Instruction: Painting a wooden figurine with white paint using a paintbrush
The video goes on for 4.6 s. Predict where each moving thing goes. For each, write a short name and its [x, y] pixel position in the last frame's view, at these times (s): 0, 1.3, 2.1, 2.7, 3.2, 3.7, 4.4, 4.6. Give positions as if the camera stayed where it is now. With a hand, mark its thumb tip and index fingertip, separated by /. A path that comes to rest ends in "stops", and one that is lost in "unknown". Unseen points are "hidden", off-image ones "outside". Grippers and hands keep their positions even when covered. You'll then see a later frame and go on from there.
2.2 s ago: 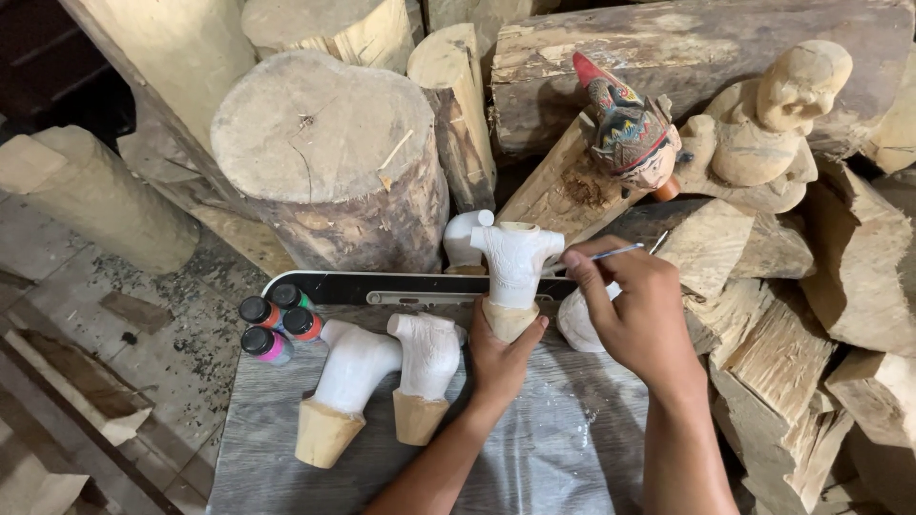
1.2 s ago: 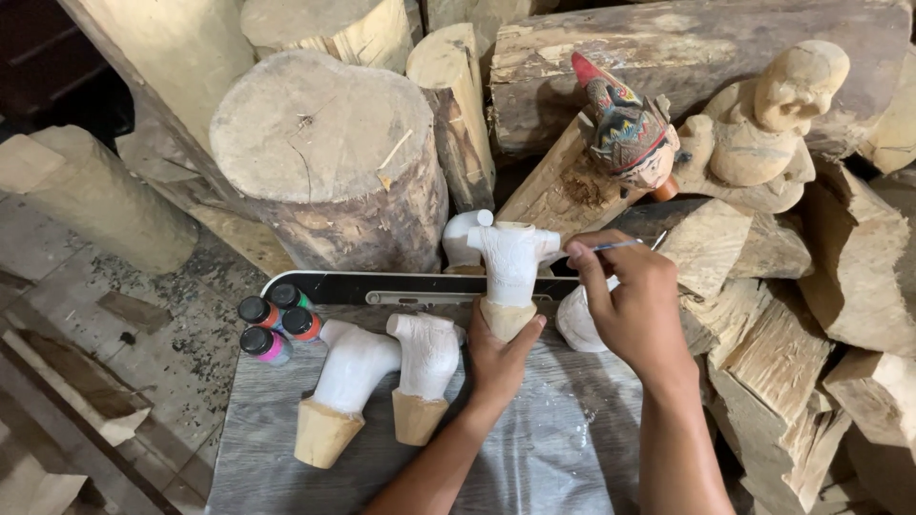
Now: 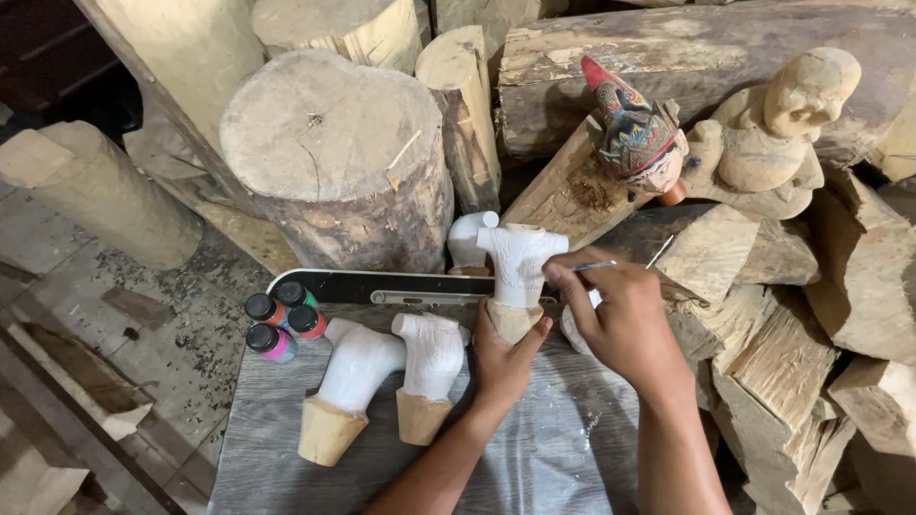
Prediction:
thin paintbrush: [575, 267] [596, 254] [602, 254] [591, 253] [591, 259] [589, 259] [630, 286] [628, 287]
right hand: [550, 266]/[548, 274] [575, 247]/[561, 256] [584, 249]/[572, 265] [578, 246]/[568, 261] [570, 250]/[568, 271] [570, 252]/[556, 260] [628, 287]/[632, 306] [620, 288]/[627, 308]

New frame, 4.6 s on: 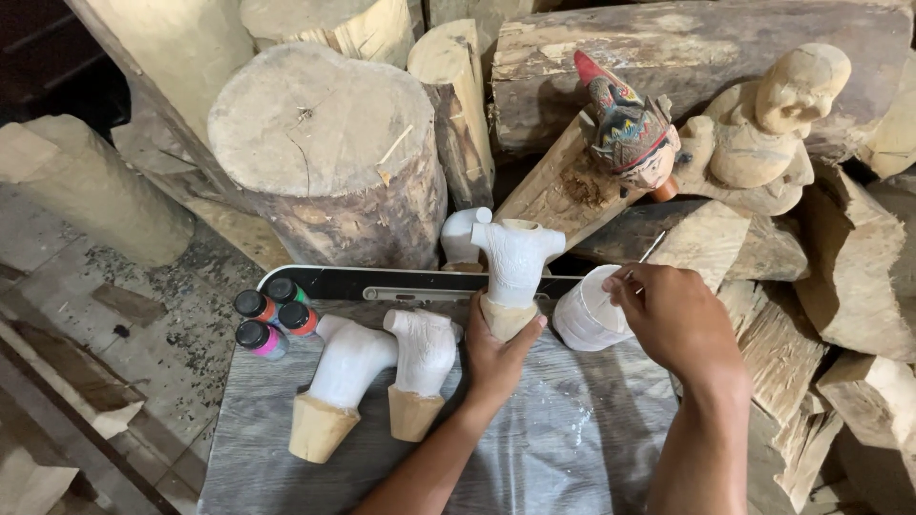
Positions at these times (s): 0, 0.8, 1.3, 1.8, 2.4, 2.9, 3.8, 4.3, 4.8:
thin paintbrush: [621, 283] [596, 265] [597, 263] [580, 268] [587, 247] [588, 241] [572, 246] [569, 245] [592, 240]
right hand: [613, 285]/[620, 304] [618, 250]/[594, 267] [621, 245]/[593, 262] [598, 255]/[578, 275] [626, 236]/[592, 244] [624, 232]/[593, 240] [607, 236]/[576, 245] [596, 237]/[573, 244] [625, 228]/[596, 238]

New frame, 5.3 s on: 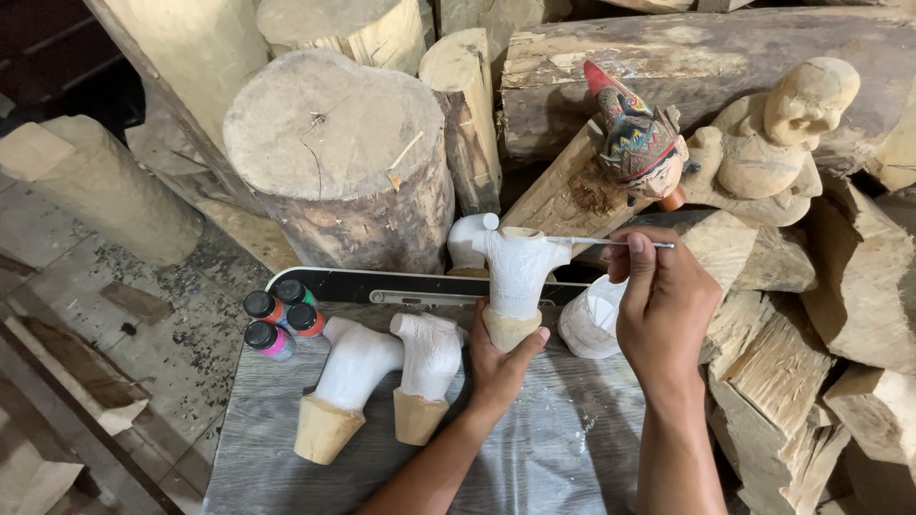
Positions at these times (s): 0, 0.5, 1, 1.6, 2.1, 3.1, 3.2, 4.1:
thin paintbrush: [604, 242] [606, 238] [599, 236] [591, 249] [578, 249] [581, 260] [585, 266] [591, 253]
left hand: [548, 332]/[516, 307] [546, 333]/[512, 308] [548, 333]/[517, 310] [548, 327]/[505, 294] [548, 326]/[506, 296] [536, 316]/[501, 297] stops
right hand: [644, 231]/[614, 240] [645, 229]/[614, 240] [636, 227]/[605, 237] [629, 241]/[596, 251] [600, 243]/[574, 250] [601, 247]/[576, 264] [604, 247]/[580, 267] [613, 240]/[587, 254]

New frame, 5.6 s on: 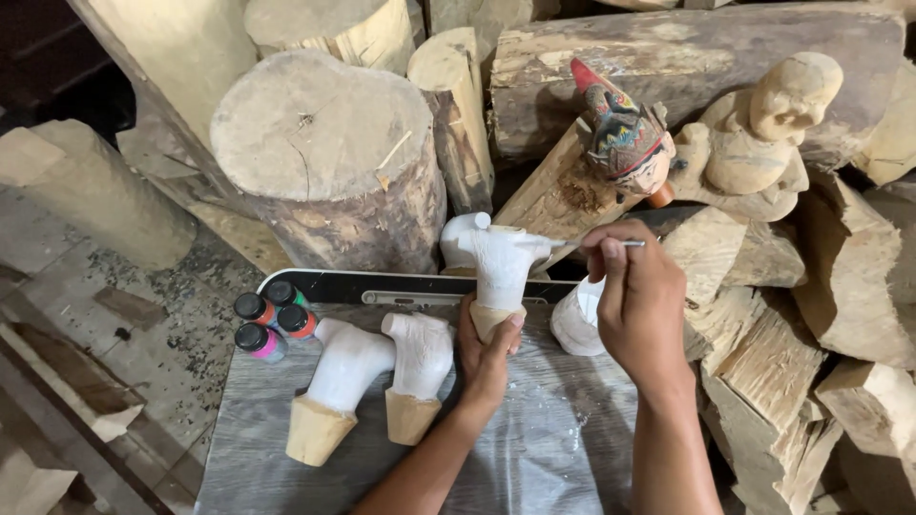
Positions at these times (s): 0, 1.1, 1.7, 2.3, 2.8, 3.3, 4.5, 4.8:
thin paintbrush: [580, 243] [628, 277] [598, 259] [599, 253] [590, 261] [589, 260] [560, 275] [548, 278]
left hand: [516, 315]/[500, 295] [517, 318]/[500, 303] [511, 318]/[507, 308] [506, 316]/[508, 312] [505, 316]/[509, 307] [507, 316]/[510, 309] [505, 315]/[507, 301] [508, 315]/[506, 300]
right hand: [615, 234]/[584, 244] [625, 268]/[617, 298] [619, 243]/[593, 258] [622, 236]/[596, 250] [607, 245]/[583, 267] [604, 246]/[582, 258] [576, 258]/[564, 287] [560, 264]/[560, 298]

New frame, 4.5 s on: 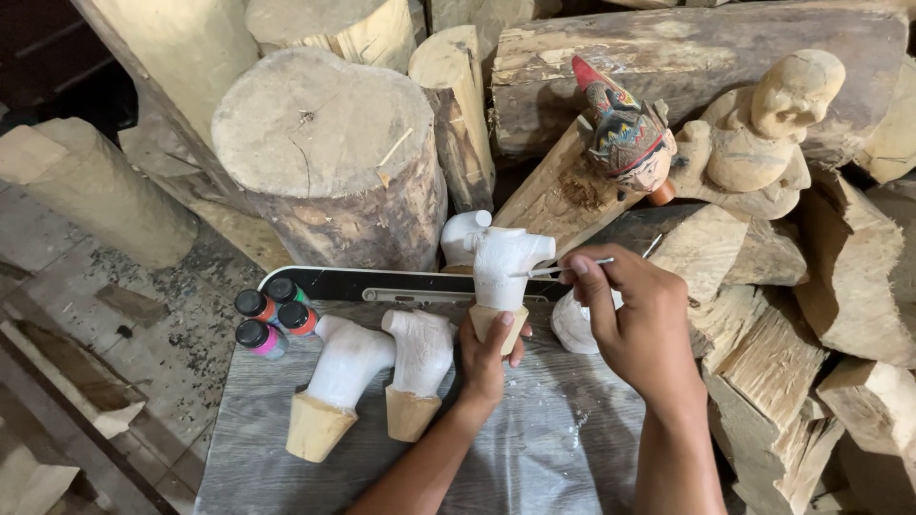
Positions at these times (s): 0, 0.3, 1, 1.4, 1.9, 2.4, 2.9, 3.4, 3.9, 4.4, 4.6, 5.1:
thin paintbrush: [561, 269] [549, 272] [556, 273] [541, 275] [543, 279] [557, 267] [568, 257] [567, 268] [570, 259] [662, 261] [632, 277] [661, 254]
left hand: [506, 311]/[508, 297] [509, 311]/[507, 296] [510, 309]/[510, 304] [510, 310]/[507, 307] [511, 307]/[506, 305] [512, 308]/[507, 304] [530, 311]/[512, 307] [540, 314]/[513, 308] [553, 323]/[506, 292] [530, 318]/[496, 291] [520, 313]/[504, 300] [533, 319]/[492, 299]
right hand: [577, 252]/[564, 281] [561, 258]/[561, 293] [565, 264]/[558, 287] [553, 265]/[542, 285] [549, 266]/[546, 288] [565, 257]/[557, 281] [577, 249]/[565, 268] [582, 252]/[570, 279] [591, 248]/[569, 268] [668, 236]/[655, 266] [626, 267]/[622, 299] [698, 234]/[675, 253]

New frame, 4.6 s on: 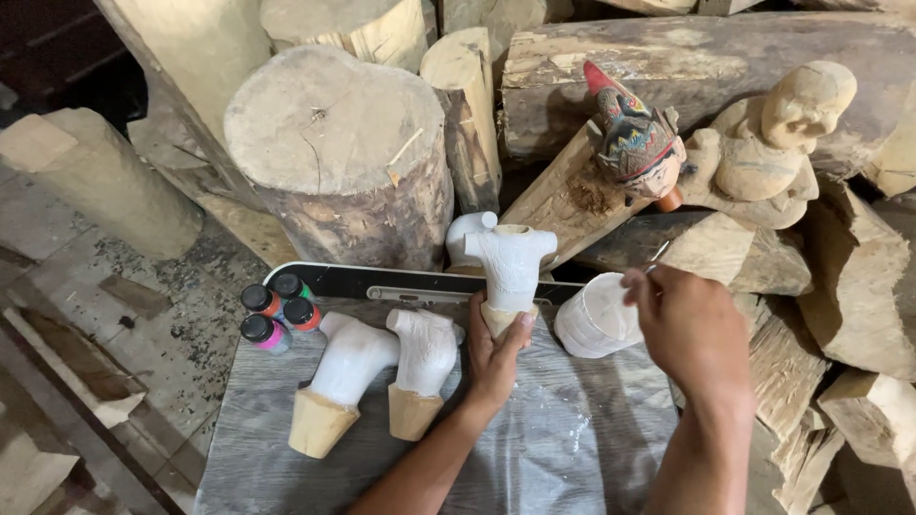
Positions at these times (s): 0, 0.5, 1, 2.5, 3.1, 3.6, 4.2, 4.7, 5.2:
thin paintbrush: [638, 283] [669, 261] [565, 259] [670, 279] [666, 254] [574, 279] [562, 280] [556, 273] [552, 267]
left hand: [525, 316]/[509, 302] [538, 322]/[497, 301] stops
right hand: [633, 273]/[628, 305] [708, 242]/[683, 261] [588, 265]/[577, 268] [685, 259]/[668, 270] [700, 237]/[680, 253] [590, 268]/[582, 280] [574, 282]/[562, 281] [577, 282]/[558, 283] [592, 289]/[550, 274]

